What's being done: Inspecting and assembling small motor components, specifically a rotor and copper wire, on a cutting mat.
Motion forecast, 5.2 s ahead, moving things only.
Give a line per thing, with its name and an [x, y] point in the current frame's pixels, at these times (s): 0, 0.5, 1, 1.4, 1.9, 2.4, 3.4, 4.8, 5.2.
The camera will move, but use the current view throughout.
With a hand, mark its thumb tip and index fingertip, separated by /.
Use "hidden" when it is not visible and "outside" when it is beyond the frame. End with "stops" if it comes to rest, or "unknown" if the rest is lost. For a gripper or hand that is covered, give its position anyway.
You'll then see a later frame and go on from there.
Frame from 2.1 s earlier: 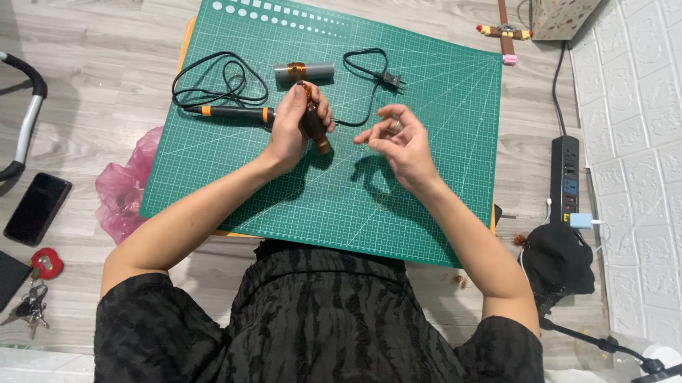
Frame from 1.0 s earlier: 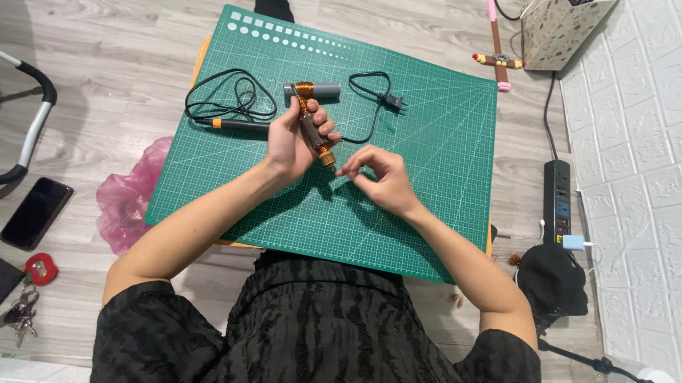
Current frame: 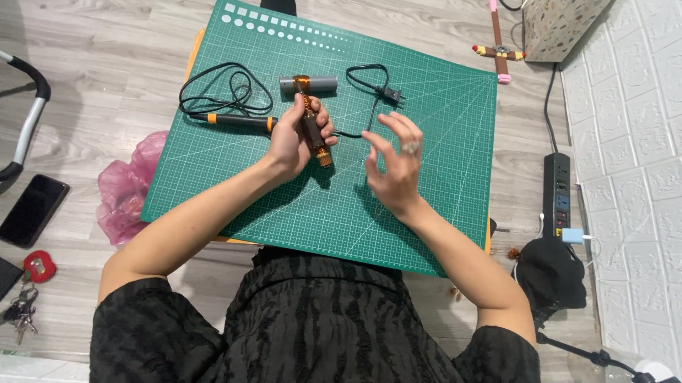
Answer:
brown motor rotor with copper windings: [312, 131] [317, 136] [311, 129] [323, 140] [326, 139] [306, 125] [299, 119] [317, 134] [316, 140]
thin copper wire strand: [353, 157] [337, 171] [329, 170] [353, 147] [341, 158] [327, 171] [330, 181] [350, 162] [370, 154]
left hand: [294, 90]/[314, 106] [300, 95]/[318, 110] [303, 97]/[321, 113] [311, 101]/[329, 118] [313, 103]/[331, 120] [280, 91]/[301, 102] [268, 84]/[289, 93] [302, 95]/[321, 109] [310, 100]/[325, 117]
right hand: [376, 145]/[362, 127] [343, 166]/[340, 165] [348, 169]/[343, 167] [377, 155]/[371, 152] [349, 174]/[341, 166] [338, 181]/[336, 181] [349, 183]/[343, 196] [370, 169]/[358, 172] [405, 147]/[399, 145]

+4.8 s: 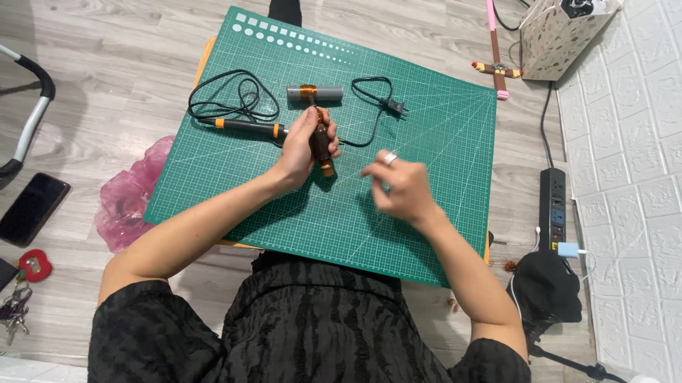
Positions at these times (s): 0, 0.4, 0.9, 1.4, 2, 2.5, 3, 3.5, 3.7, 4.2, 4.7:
brown motor rotor with copper windings: [321, 143] [319, 148] [336, 148] [337, 174] [350, 183] [350, 187] [350, 171] [353, 171] [353, 178] [345, 161] [351, 182]
thin copper wire strand: [353, 170] [371, 163] [391, 155] [391, 153] [378, 163] [365, 172] [370, 164] [366, 167] [365, 168] [361, 171] hidden
left hand: [308, 104]/[326, 118] [315, 109]/[328, 126] [337, 129]/[347, 139] [347, 169]/[354, 169] [360, 184]/[363, 181] [358, 190]/[366, 184] [361, 178]/[365, 165] [362, 171]/[366, 157] [361, 182]/[368, 161] [361, 165]/[359, 152] [359, 188]/[371, 165]
right hand: [372, 178]/[360, 180] [406, 157]/[400, 155] [439, 141]/[439, 151] [429, 140]/[431, 145] [369, 177]/[360, 157] [368, 172]/[361, 163] [372, 166]/[365, 162] [377, 169]/[374, 171] [377, 162]/[377, 168] [368, 176]/[367, 175] [375, 162]/[375, 166]

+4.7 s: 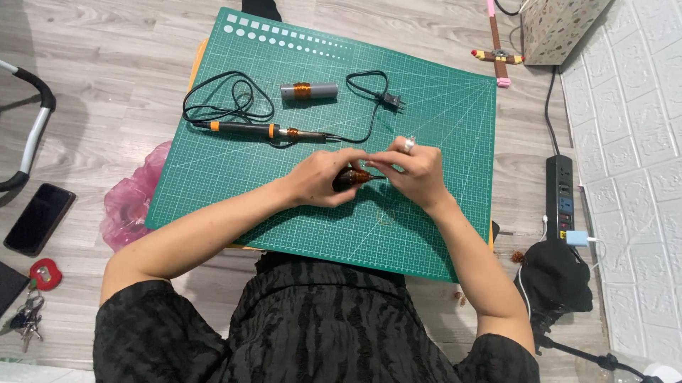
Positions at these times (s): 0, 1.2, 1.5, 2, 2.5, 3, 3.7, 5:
brown motor rotor with copper windings: [348, 178] [341, 165] [339, 157] [343, 167] [339, 161] [345, 161] [350, 174] [346, 183]
left hand: [356, 183]/[367, 159] [362, 174]/[362, 160] [358, 161]/[359, 149] [358, 173]/[362, 162] [357, 166]/[361, 155] [357, 162]/[360, 147] [359, 178]/[368, 157] [363, 189]/[367, 172]
right hand: [372, 156]/[372, 160] [378, 141]/[376, 145] [385, 137]/[378, 138] [396, 131]/[383, 133] [370, 156]/[360, 153] [377, 162]/[367, 163] [373, 158]/[369, 159] [364, 162]/[365, 163]

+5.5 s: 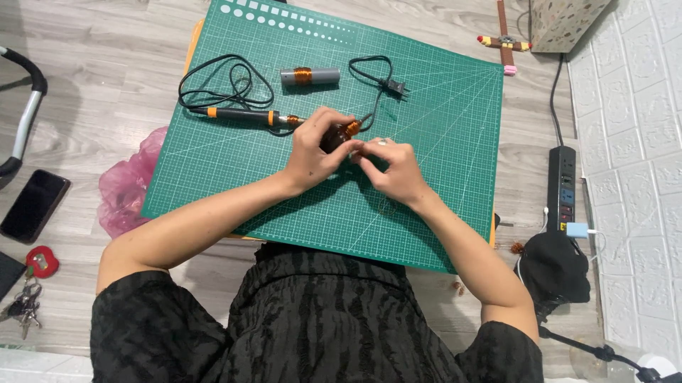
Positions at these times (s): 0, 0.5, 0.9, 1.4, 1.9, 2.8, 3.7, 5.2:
brown motor rotor with copper windings: [338, 136] [345, 145] [346, 146] [345, 151] [344, 148] [338, 154] [330, 128] [322, 131]
left hand: [361, 140]/[355, 123] [358, 144]/[362, 126] [356, 143]/[364, 126] [358, 146]/[365, 134] [358, 143]/[356, 142] [357, 143]/[355, 147] [357, 133]/[358, 129] [302, 89]/[326, 106]
right hand: [360, 156]/[352, 154] [366, 152]/[360, 149] [365, 154]/[361, 154] [369, 147]/[362, 149] [375, 144]/[368, 137] [376, 143]/[370, 139] [370, 155]/[367, 157] [373, 142]/[375, 134]

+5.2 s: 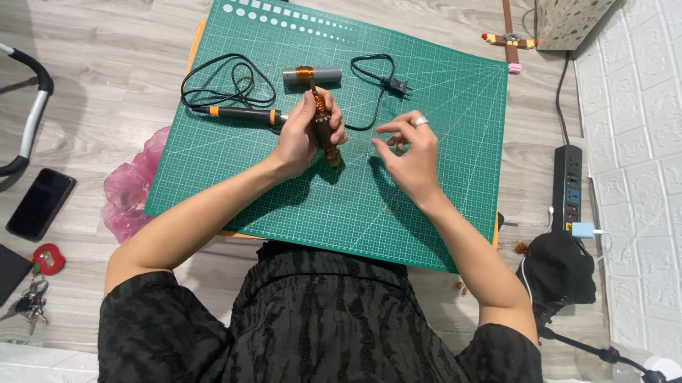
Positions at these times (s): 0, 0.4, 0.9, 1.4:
brown motor rotor with copper windings: [323, 129] [313, 121] [304, 115] [307, 121]
left hand: [303, 86]/[327, 104] [286, 78]/[313, 96] [271, 79]/[294, 88] [281, 79]/[304, 92]
right hand: [374, 140]/[377, 132] [367, 147]/[370, 142] [358, 168]/[359, 167] [387, 147]/[382, 148]

